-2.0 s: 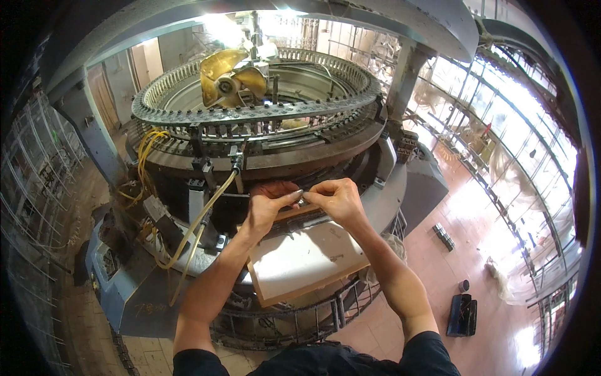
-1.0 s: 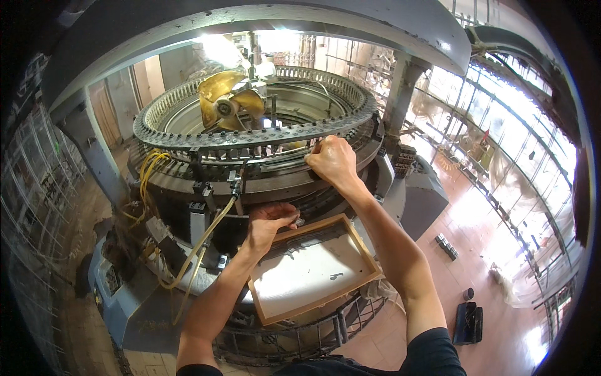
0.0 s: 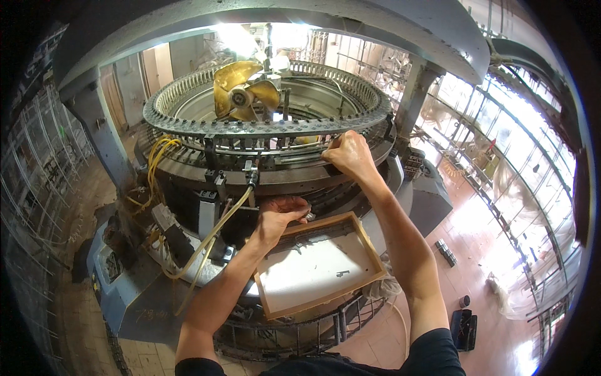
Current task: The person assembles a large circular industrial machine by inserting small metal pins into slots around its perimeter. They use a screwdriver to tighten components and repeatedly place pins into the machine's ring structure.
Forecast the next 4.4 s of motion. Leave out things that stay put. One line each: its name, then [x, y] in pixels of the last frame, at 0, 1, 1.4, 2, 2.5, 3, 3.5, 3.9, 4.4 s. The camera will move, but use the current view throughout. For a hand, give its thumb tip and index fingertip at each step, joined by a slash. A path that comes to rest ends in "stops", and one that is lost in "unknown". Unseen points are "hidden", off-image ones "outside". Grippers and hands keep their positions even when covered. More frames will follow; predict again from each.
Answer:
right hand: [328, 155]/[333, 154] [327, 155]/[323, 153] [322, 194]/[324, 193] [317, 213]/[319, 213] [338, 155]/[339, 153] [330, 153]/[333, 152] [332, 155]/[325, 149] [334, 159]/[315, 152] [323, 211]/[323, 207]

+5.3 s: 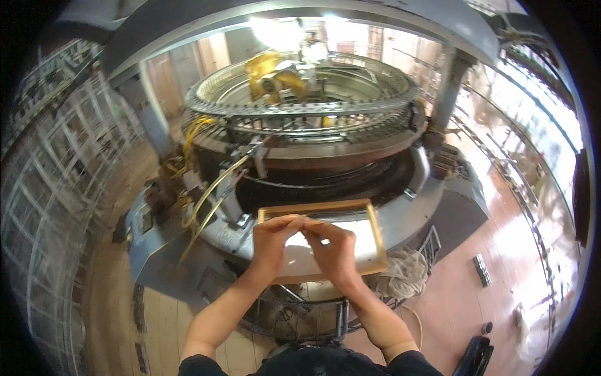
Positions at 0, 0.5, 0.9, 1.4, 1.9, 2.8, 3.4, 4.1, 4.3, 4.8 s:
small bunch of flat metal pins: [303, 223] [409, 196] [403, 203] [401, 205] [400, 205] [399, 206] hidden hidden hidden hidden
left hand: [299, 221]/[304, 218] [157, 244]/[154, 241] [139, 227]/[130, 227] [138, 232]/[128, 232] [137, 230]/[128, 229] [137, 231]/[129, 231] [198, 268]/[193, 257] [274, 245]/[275, 238] [282, 247]/[282, 239] [286, 246]/[286, 238]
right hand: [307, 230]/[307, 222] [412, 204]/[412, 198] [404, 208]/[405, 204] [401, 207]/[402, 205] [401, 210]/[402, 207] [400, 210]/[401, 208] [371, 237]/[369, 232] [327, 247]/[330, 239] [333, 232]/[338, 223] [310, 233]/[311, 215]

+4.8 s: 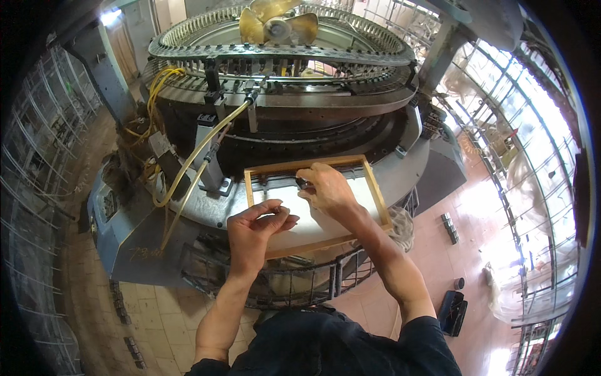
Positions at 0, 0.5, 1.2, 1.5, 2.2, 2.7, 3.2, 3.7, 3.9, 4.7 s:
stack of thin metal pins: [302, 182] [302, 190] [295, 193] [294, 195] [290, 190] [302, 188] [301, 201] [307, 181] [312, 150] [302, 68]
left hand: [285, 213]/[283, 203] [285, 211]/[283, 200] [293, 192]/[285, 186] [293, 198]/[283, 192] [295, 195]/[281, 190] [303, 198]/[291, 193] [302, 206]/[294, 203] [309, 188]/[303, 180] [315, 160]/[310, 153] [303, 80]/[296, 71]
right hand: [302, 194]/[302, 174] [302, 197]/[303, 187] [302, 201]/[303, 195] [300, 204]/[301, 197] [299, 138]/[305, 136] [312, 188]/[311, 179] [308, 204]/[307, 194] [309, 187]/[308, 173] [315, 158]/[311, 143] [308, 70]/[302, 67]

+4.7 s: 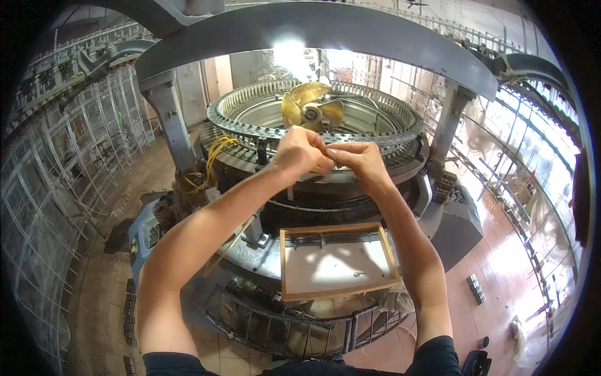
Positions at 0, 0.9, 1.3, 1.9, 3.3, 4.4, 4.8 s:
stack of thin metal pins: [328, 151] [317, 162] hidden hidden hidden hidden hidden
left hand: [328, 161]/[323, 154] [316, 154]/[351, 134] [315, 154]/[358, 138] [316, 157]/[364, 139] [327, 160]/[374, 146] stops
right hand: [332, 153]/[328, 150] [318, 165]/[322, 162] [318, 163]/[318, 152] [316, 164]/[323, 151] [322, 157]/[328, 141] [325, 158]/[331, 141] [327, 158]/[335, 140]

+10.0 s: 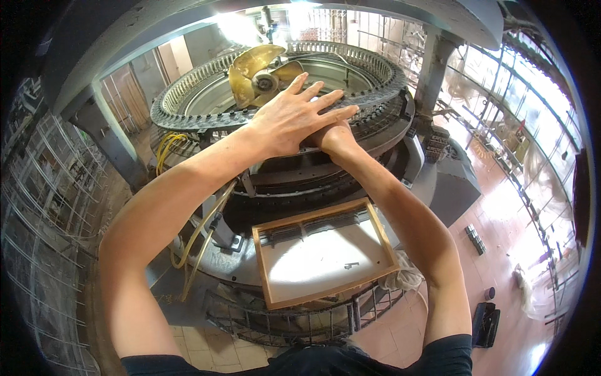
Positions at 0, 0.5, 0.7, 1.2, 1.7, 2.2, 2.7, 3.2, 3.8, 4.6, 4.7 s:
left hand: [303, 133]/[356, 108] [305, 135]/[359, 111] [298, 134]/[356, 109] [303, 132]/[359, 108] [304, 135]/[359, 104] [307, 134]/[359, 104] [304, 134]/[359, 101] [306, 131]/[360, 100] [254, 134]/[249, 71] [239, 287]/[227, 271] [239, 287]/[227, 272]
right hand: [298, 132]/[300, 111] [300, 131]/[300, 110] [301, 130]/[301, 107] [299, 129]/[304, 110] [306, 131]/[306, 114] [305, 129]/[308, 115] [307, 129]/[309, 113] [313, 129]/[311, 118] [311, 150]/[314, 154] [307, 149]/[321, 155] [309, 148]/[322, 153]

